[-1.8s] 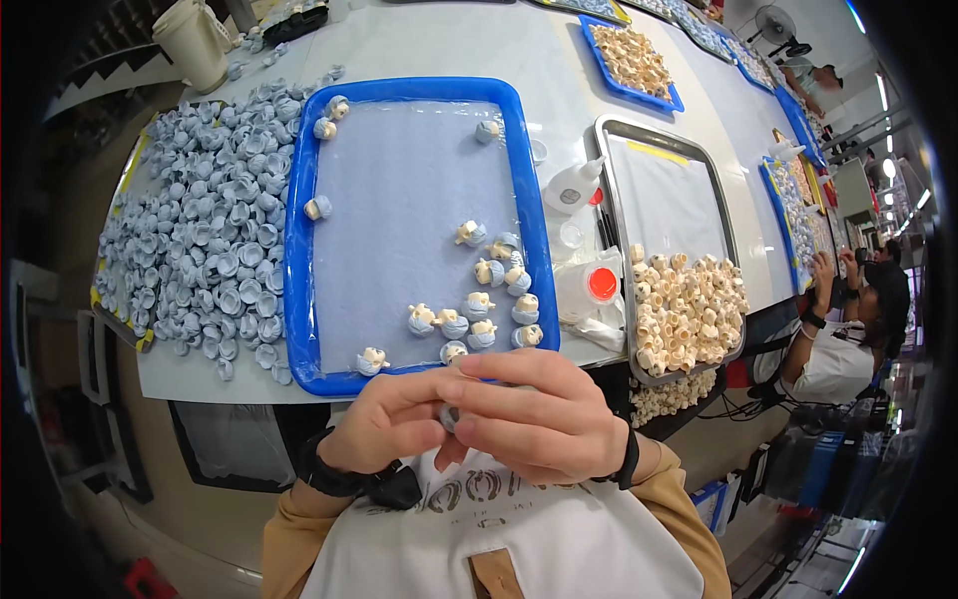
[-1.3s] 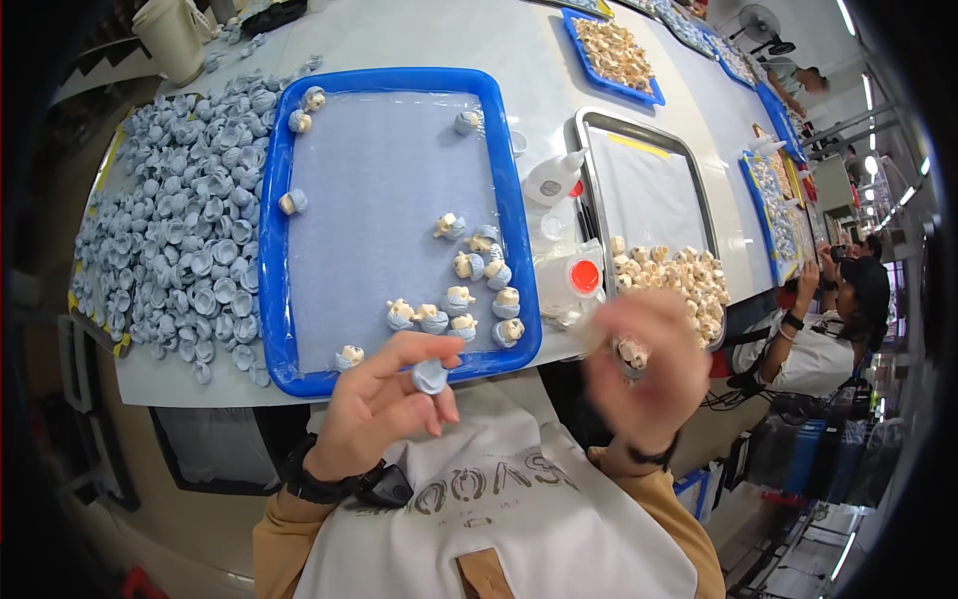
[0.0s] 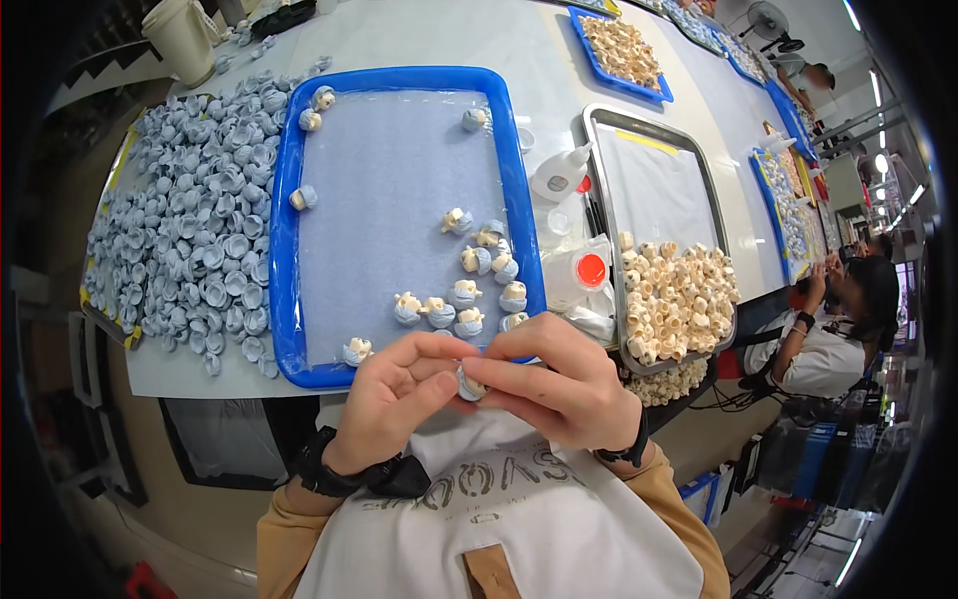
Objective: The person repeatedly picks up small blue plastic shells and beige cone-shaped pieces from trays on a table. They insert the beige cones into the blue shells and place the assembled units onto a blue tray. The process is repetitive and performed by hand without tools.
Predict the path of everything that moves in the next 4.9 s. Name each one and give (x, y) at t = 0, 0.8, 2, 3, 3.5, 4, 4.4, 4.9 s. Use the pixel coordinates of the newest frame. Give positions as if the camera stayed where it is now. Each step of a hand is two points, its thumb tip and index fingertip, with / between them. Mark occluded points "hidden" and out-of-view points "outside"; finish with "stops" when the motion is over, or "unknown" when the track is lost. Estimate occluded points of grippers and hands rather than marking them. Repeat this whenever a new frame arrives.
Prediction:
small blue plastic shell: (467, 385) (429, 225) stops
beige cone-shaped piece: (474, 382) hidden (419, 220) stops
small blue plastic shell: hidden hidden hidden (393, 367) (417, 361) (436, 380) (462, 398) (464, 391)
beige cone-shaped piece: hidden hidden (691, 251) (633, 266) (604, 272) (601, 301) (481, 401) (474, 386)
left hand: (449, 378)/(467, 333) (250, 363)/(169, 334) (216, 384)/(234, 386) (370, 344)/(421, 346) (390, 355)/(427, 335) (432, 404)/(431, 354) (465, 426)/(460, 376) (453, 399)/(455, 386)
right hand: (490, 400)/(479, 366) (454, 336)/(428, 250) (698, 247)/(700, 242) (621, 299)/(633, 268) (602, 283)/(608, 262) (596, 318)/(615, 295) (493, 423)/(486, 384) (465, 414)/(473, 367)

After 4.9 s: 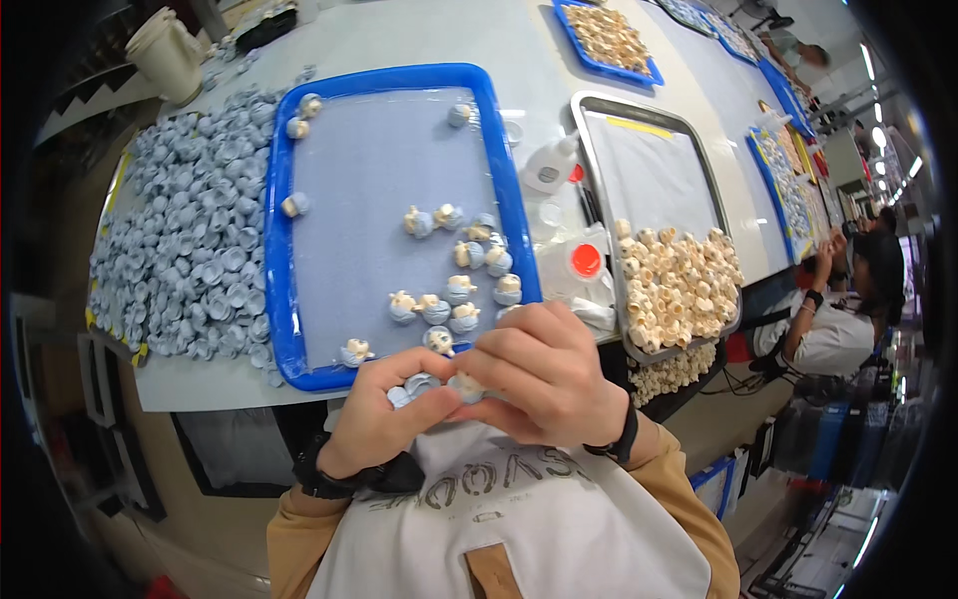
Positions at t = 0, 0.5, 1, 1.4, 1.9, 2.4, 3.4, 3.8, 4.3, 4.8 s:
small blue plastic shell: (463, 389) (364, 282) (298, 169) stops
beige cone-shaped piece: (472, 383) (356, 266) (300, 176) stops
small blue plastic shell: hidden hidden (399, 369) (426, 383) (440, 379) (441, 371) (448, 396) (366, 280) (330, 105) (330, 105)
beige cone-shaped piece: hidden hidden (716, 228) (632, 287) (602, 264) (606, 268) (458, 398) (358, 263) (336, 109) (336, 109)
beige cone-shaped piece: hidden hidden hidden (709, 221) (709, 221) (709, 221) (709, 221) (710, 214) (710, 206) (673, 226)
left hand: (451, 398)/(454, 384) (348, 285)/(395, 296) (393, 388)/(440, 335) (428, 388)/(467, 358) (421, 387)/(453, 343) (436, 396)/(442, 347) (444, 395)/(440, 395) (350, 278)/(406, 280) (388, 340)/(414, 369) (470, 418)/(465, 397)
right hand: (463, 413)/(468, 364) (683, 270)/(695, 235) (717, 221)/(718, 218) (639, 301)/(630, 270) (606, 271)/(603, 252) (613, 283)/(618, 266) (456, 421)/(457, 367) (670, 247)/(690, 192) (708, 209)/(719, 205) (492, 424)/(453, 385)

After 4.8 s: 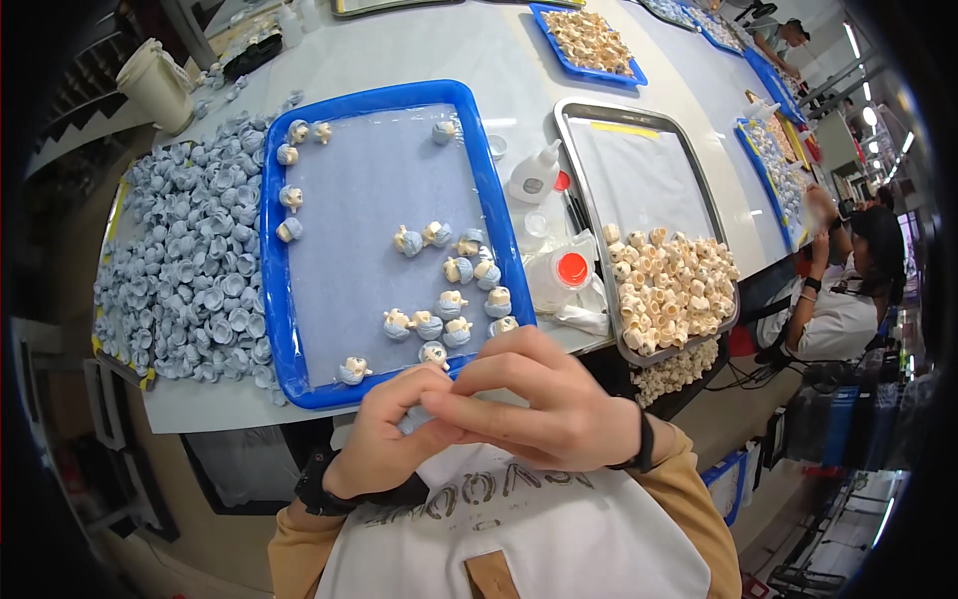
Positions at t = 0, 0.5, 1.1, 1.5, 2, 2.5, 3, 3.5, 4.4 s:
small blue plastic shell: (399, 385) (406, 382) (433, 379) (445, 379) (448, 392) (451, 396) (469, 403) (397, 343) (330, 119)
beige cone-shaped piece: (661, 227) (585, 271) (584, 273) (592, 281) (460, 393) (460, 396) (478, 399) (394, 323) (338, 118)
small blue plastic shell: hidden hidden hidden (396, 406) (403, 409) (410, 412) (417, 415) (373, 401) (406, 383)
left hand: (464, 428)/(460, 408) (390, 374)/(423, 343) (417, 389)/(438, 344) (425, 390)/(434, 349) (424, 373)/(454, 375) (429, 362)/(467, 391) (462, 406)/(473, 392) (375, 345)/(420, 349) (398, 388)/(424, 367)
right hand: (485, 433)/(442, 397) (584, 280)/(588, 260) (590, 282)/(592, 263) (590, 301)/(605, 278) (474, 411)/(461, 387) (459, 414)/(450, 364) (463, 418)/(460, 368) (574, 360)/(614, 272) (704, 315)/(711, 289)

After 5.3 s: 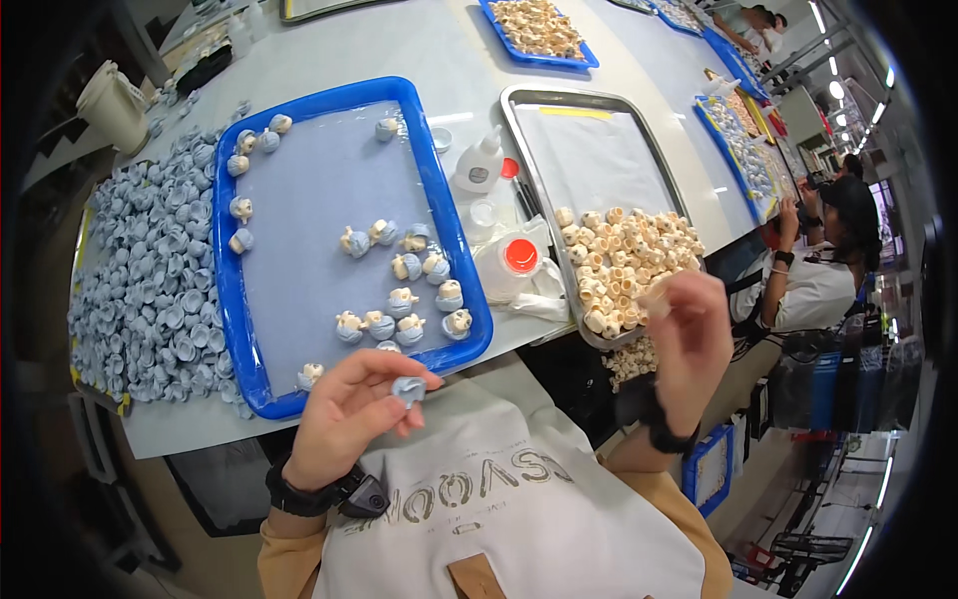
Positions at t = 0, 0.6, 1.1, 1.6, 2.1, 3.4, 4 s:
small blue plastic shell: (407, 391) (417, 391) (425, 391) (426, 393) (422, 385) (372, 346) (254, 170)
beige cone-shaped piece: (653, 299) (433, 425) (542, 266) (540, 255) (545, 261) (371, 334) (260, 165)
left hand: (398, 401)/(417, 365) (419, 424)/(434, 385) (399, 402)/(424, 364) (401, 409)/(420, 369) (404, 402)/(409, 354) (189, 444)/(139, 400) (197, 390)/(150, 373)
right hand: (654, 307)/(667, 280) (430, 437)/(408, 401) (552, 282)/(545, 244) (545, 266)/(536, 242) (551, 274)/(546, 253) (365, 367)/(341, 298) (396, 398)/(357, 323)

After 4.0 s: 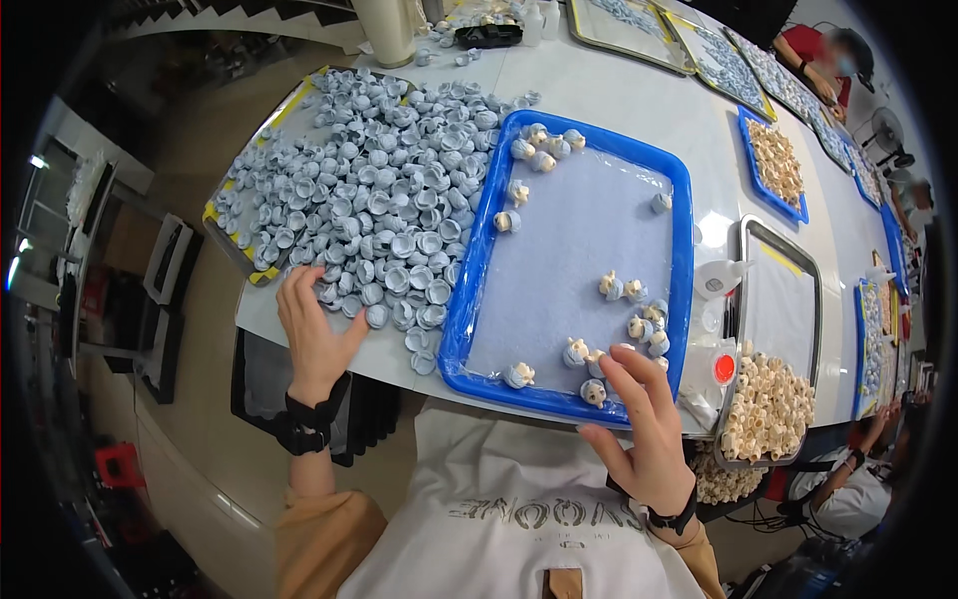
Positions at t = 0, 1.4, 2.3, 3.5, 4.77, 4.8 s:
handful of blue plastic shells: hidden (511, 382) (575, 458) (578, 430) (565, 431) (564, 432)
beige cone-shaped piece: hidden (805, 405) (605, 453) (620, 448) (613, 445) (613, 446)
left hand: (356, 311)/(319, 269) (505, 348)/(523, 352) (590, 465)/(601, 466) (598, 449)/(617, 433) (592, 466)/(609, 425) (591, 467)/(609, 425)
right hand: (584, 428)/(607, 359) (803, 414)/(810, 393) (602, 463)/(615, 434) (603, 466)/(639, 440) (608, 458)/(615, 444) (608, 459)/(614, 444)

